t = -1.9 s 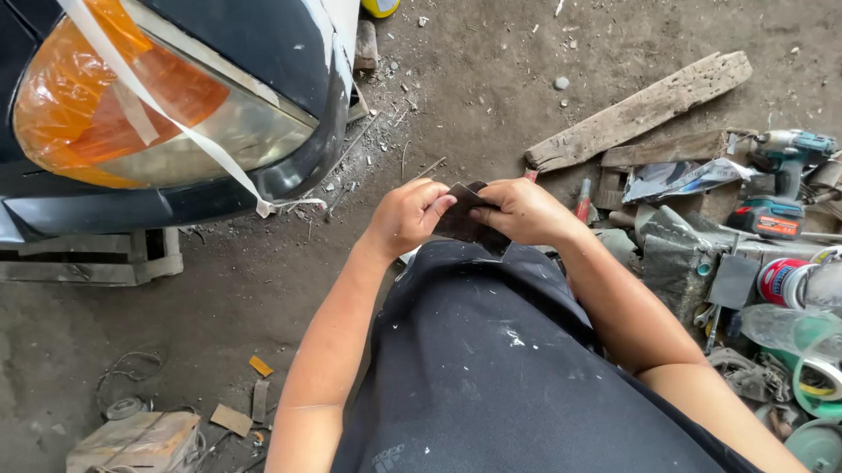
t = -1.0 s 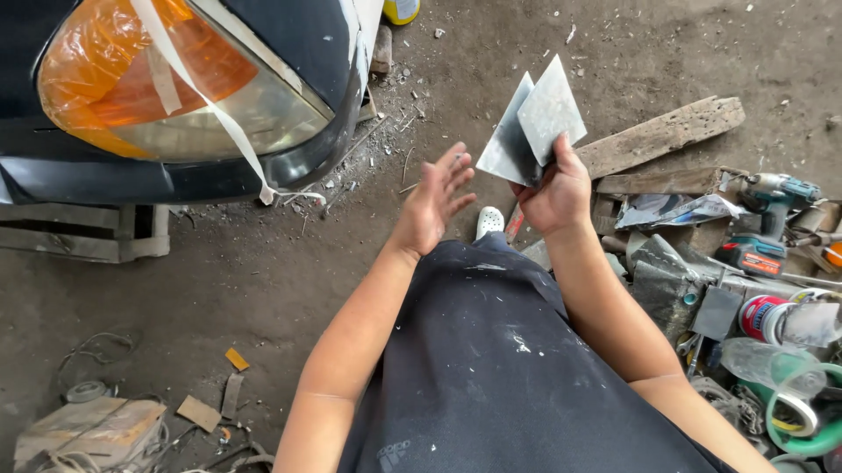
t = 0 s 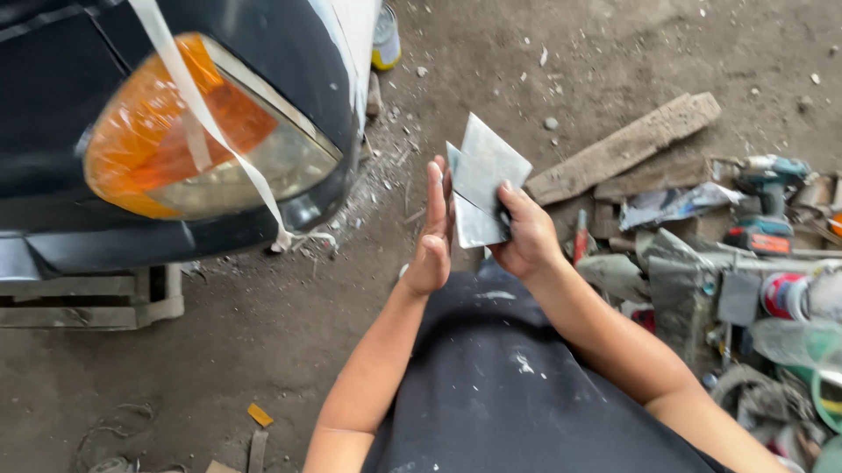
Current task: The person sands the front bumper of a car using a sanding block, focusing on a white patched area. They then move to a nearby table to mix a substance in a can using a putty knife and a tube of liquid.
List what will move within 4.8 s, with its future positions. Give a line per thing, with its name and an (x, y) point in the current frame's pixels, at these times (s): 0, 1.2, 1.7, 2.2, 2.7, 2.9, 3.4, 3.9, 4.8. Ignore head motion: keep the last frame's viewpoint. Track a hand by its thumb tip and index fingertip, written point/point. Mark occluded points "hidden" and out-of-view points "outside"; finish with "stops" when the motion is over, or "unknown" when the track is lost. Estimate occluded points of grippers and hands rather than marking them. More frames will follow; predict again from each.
small metal putty scraper: (489, 166) outside outside outside outside outside outside outside outside
large metal putty scraper: (475, 210) outside outside outside outside outside outside outside outside
left hand: (429, 247)/(431, 166) outside outside outside outside outside outside outside outside
right hand: (507, 184)/(486, 179) outside outside outside outside outside outside outside outside

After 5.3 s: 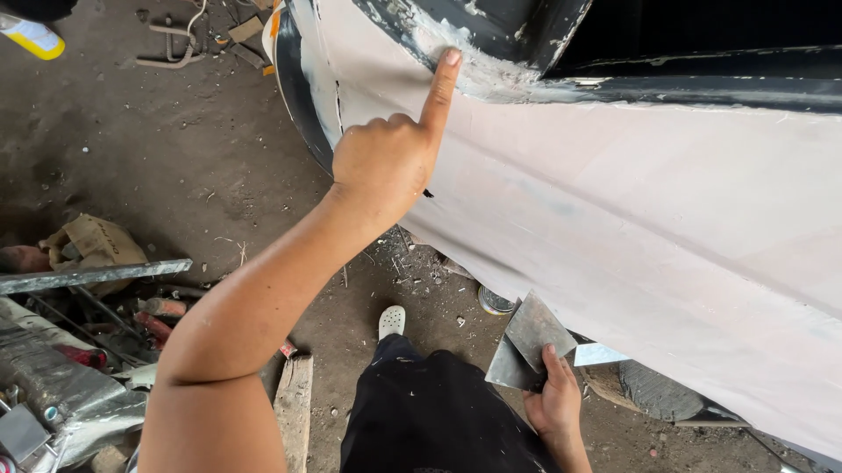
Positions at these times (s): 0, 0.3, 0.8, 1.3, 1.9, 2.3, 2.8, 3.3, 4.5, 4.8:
small metal putty scraper: (538, 332) (530, 327) (529, 326) (536, 330) (544, 338) (541, 339) (542, 340) (542, 338) (533, 353) (526, 348)
large metal putty scraper: (512, 360) (504, 357) (504, 355) (510, 359) (518, 364) (515, 368) (516, 367) (517, 367) (507, 380) (491, 378)
left hand: (411, 137)/(444, 55) (406, 130)/(421, 36) (395, 123)/(453, 54) (390, 127)/(412, 30) (500, 171)/(473, 59) (495, 167)/(492, 96) (470, 133)/(447, 54) (526, 151)/(438, 53) (508, 166)/(499, 99) (539, 221)/(521, 160)
right hand: (553, 346)/(541, 340) (545, 344)/(533, 342) (543, 338)/(532, 338) (549, 345)/(538, 340) (558, 354)/(548, 348) (555, 353)/(546, 348) (556, 352)/(546, 347) (556, 352)/(547, 347) (547, 367)/(537, 361) (536, 367)/(525, 362)

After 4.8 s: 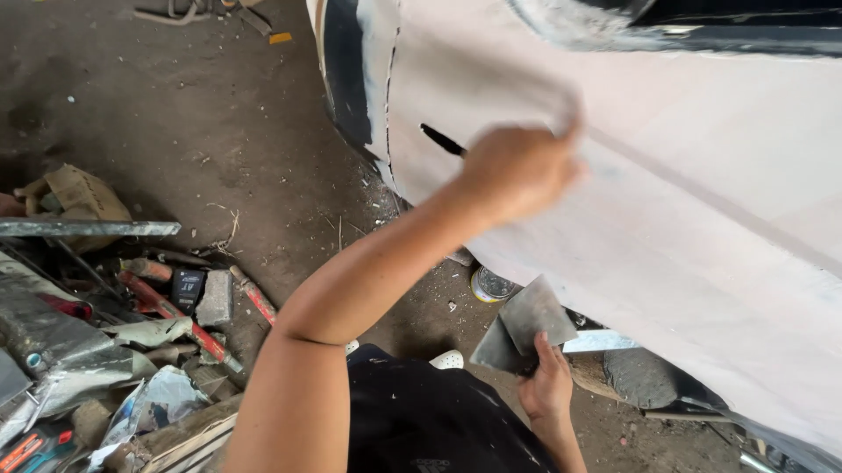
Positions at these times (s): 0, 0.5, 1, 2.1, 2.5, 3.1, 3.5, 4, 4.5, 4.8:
small metal putty scraper: (537, 318) (492, 271) (323, 304) (231, 311) (258, 276) (354, 240) (315, 301) (282, 339) (284, 373) (296, 379)
large metal putty scraper: (501, 344) (441, 278) (227, 239) (307, 252) (275, 244) (266, 308) (228, 295) (285, 309) (267, 346) (281, 344)
left hand: (586, 178)/(574, 119) (397, 282)/(387, 224) (163, 254)/(250, 195) (295, 253)/(312, 229) (279, 269)/(280, 230) (255, 325)/(272, 295) (238, 294)/(242, 260) (279, 315)/(289, 314) (267, 325)/(271, 318) (272, 327)/(272, 322)
right hand: (547, 335)/(534, 332) (488, 296)/(475, 288) (332, 312)/(335, 299) (272, 321)/(227, 286) (273, 309)/(239, 268) (351, 243)/(359, 219) (326, 304)/(336, 274) (288, 327)/(289, 315) (279, 355)/(286, 347) (294, 352)/(303, 349)

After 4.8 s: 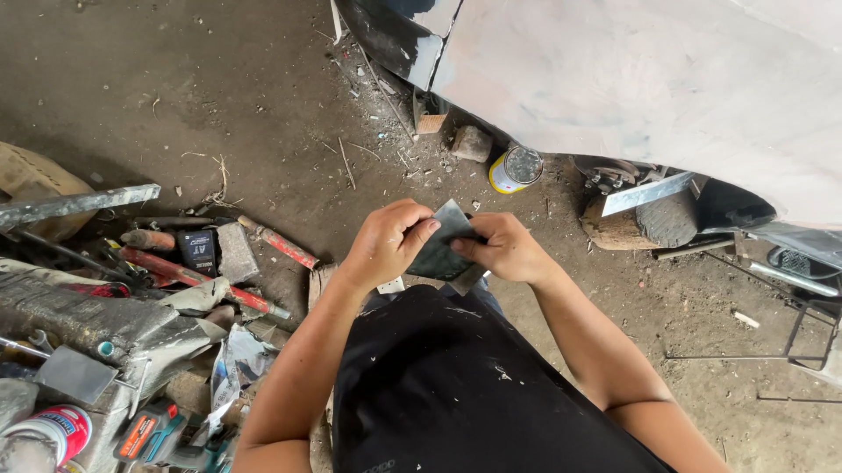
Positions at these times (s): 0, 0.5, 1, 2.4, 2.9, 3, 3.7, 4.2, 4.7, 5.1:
small metal putty scraper: (463, 273) (507, 236) (481, 245) (598, 83) (613, 11) (611, 11) (608, 35) (600, 23) (604, 39) (566, 37)
large metal putty scraper: (442, 242) (503, 190) (478, 203) (486, 174) (530, 97) (527, 94) (521, 90) (525, 89) (515, 70) (479, 65)
left hand: (437, 224)/(431, 220) (398, 286)/(403, 276) (330, 376)/(322, 399) (503, 107)/(498, 90) (580, 39)/(596, 18) (580, 39)/(597, 18) (577, 25)/(582, 23) (579, 23)/(585, 13) (580, 6)/(586, 2) (540, 6)/outside
right hand: (454, 248)/(457, 245) (527, 192)/(518, 188) (496, 206)/(488, 211) (605, 90)/(629, 57) (606, 28)/outside (606, 27)/outside (617, 36)/(628, 15) (600, 29)/(618, 11) (609, 39)/(618, 20) (571, 38)/(578, 25)

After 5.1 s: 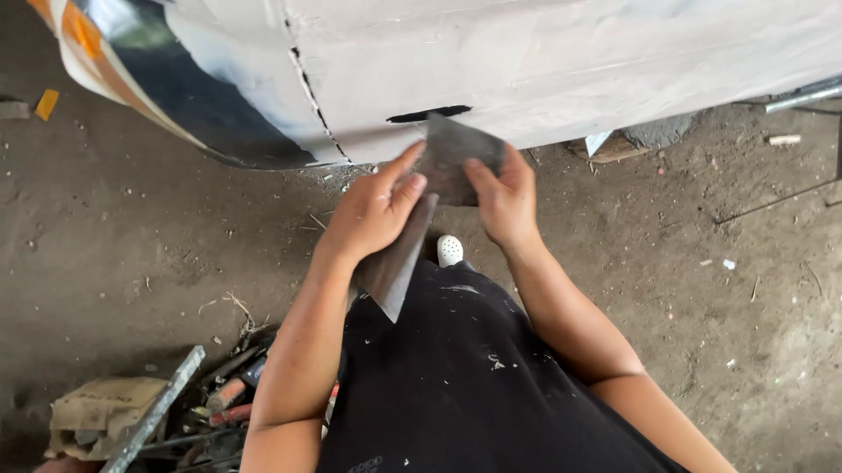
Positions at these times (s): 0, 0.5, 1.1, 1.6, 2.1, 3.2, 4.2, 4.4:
small metal putty scraper: (460, 160) (428, 160) (426, 158) (427, 164) (408, 157) (434, 157) (486, 149) (489, 150)
large metal putty scraper: (396, 260) (390, 265) (402, 265) (403, 265) (376, 265) (379, 262) (405, 266) (411, 260)
left hand: (419, 175)/(417, 137) (403, 180)/(395, 143) (420, 180)/(404, 138) (414, 184)/(388, 133) (403, 192)/(379, 139) (392, 175)/(391, 128) (430, 178)/(439, 135) (441, 169)/(452, 131)
right hand: (467, 162)/(466, 140) (439, 155)/(434, 139) (447, 148)/(435, 135) (445, 157)/(437, 143) (409, 167)/(414, 132) (456, 147)/(445, 138) (506, 151)/(497, 138) (509, 154)/(496, 144)

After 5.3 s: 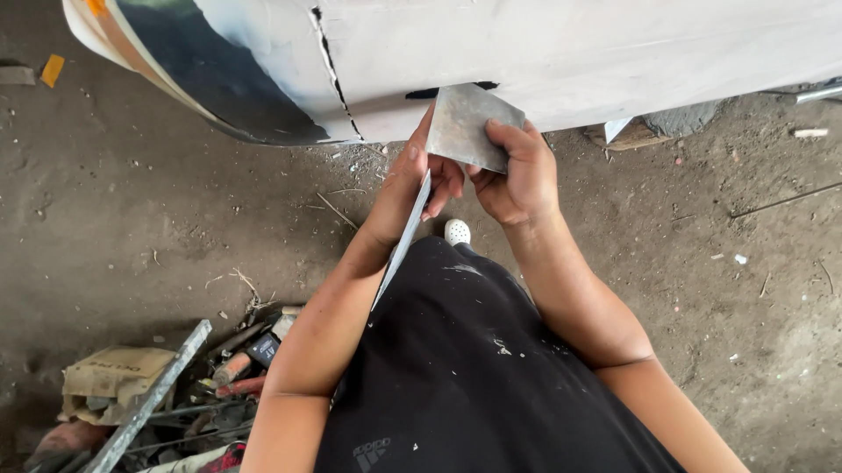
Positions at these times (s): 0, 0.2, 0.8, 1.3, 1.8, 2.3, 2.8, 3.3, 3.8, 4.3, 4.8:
small metal putty scraper: (474, 127) (480, 130) (453, 127) (456, 133) (432, 132) (417, 140) (430, 124) (434, 136) (436, 126) (455, 123) (451, 131)
large metal putty scraper: (401, 239) (405, 243) (384, 243) (386, 249) (395, 258) (397, 242) (377, 230) (391, 239) (387, 236) (402, 244) (404, 243)
left hand: (410, 143)/(446, 92) (418, 152)/(448, 98) (366, 142)/(424, 100) (380, 163)/(419, 125) (398, 180)/(425, 129) (413, 155)/(406, 121) (379, 141)/(396, 118) (402, 146)/(405, 109) (389, 143)/(406, 104) (408, 156)/(421, 177) (401, 153)/(418, 174)
right hand: (496, 121)/(490, 107) (501, 127)/(492, 111) (481, 114)/(474, 100) (473, 127)/(469, 106) (454, 126)/(450, 111) (439, 140)/(435, 116) (444, 121)/(447, 93) (449, 132)/(443, 109) (456, 115)/(452, 96) (464, 114)/(456, 96) (465, 124)/(461, 108)

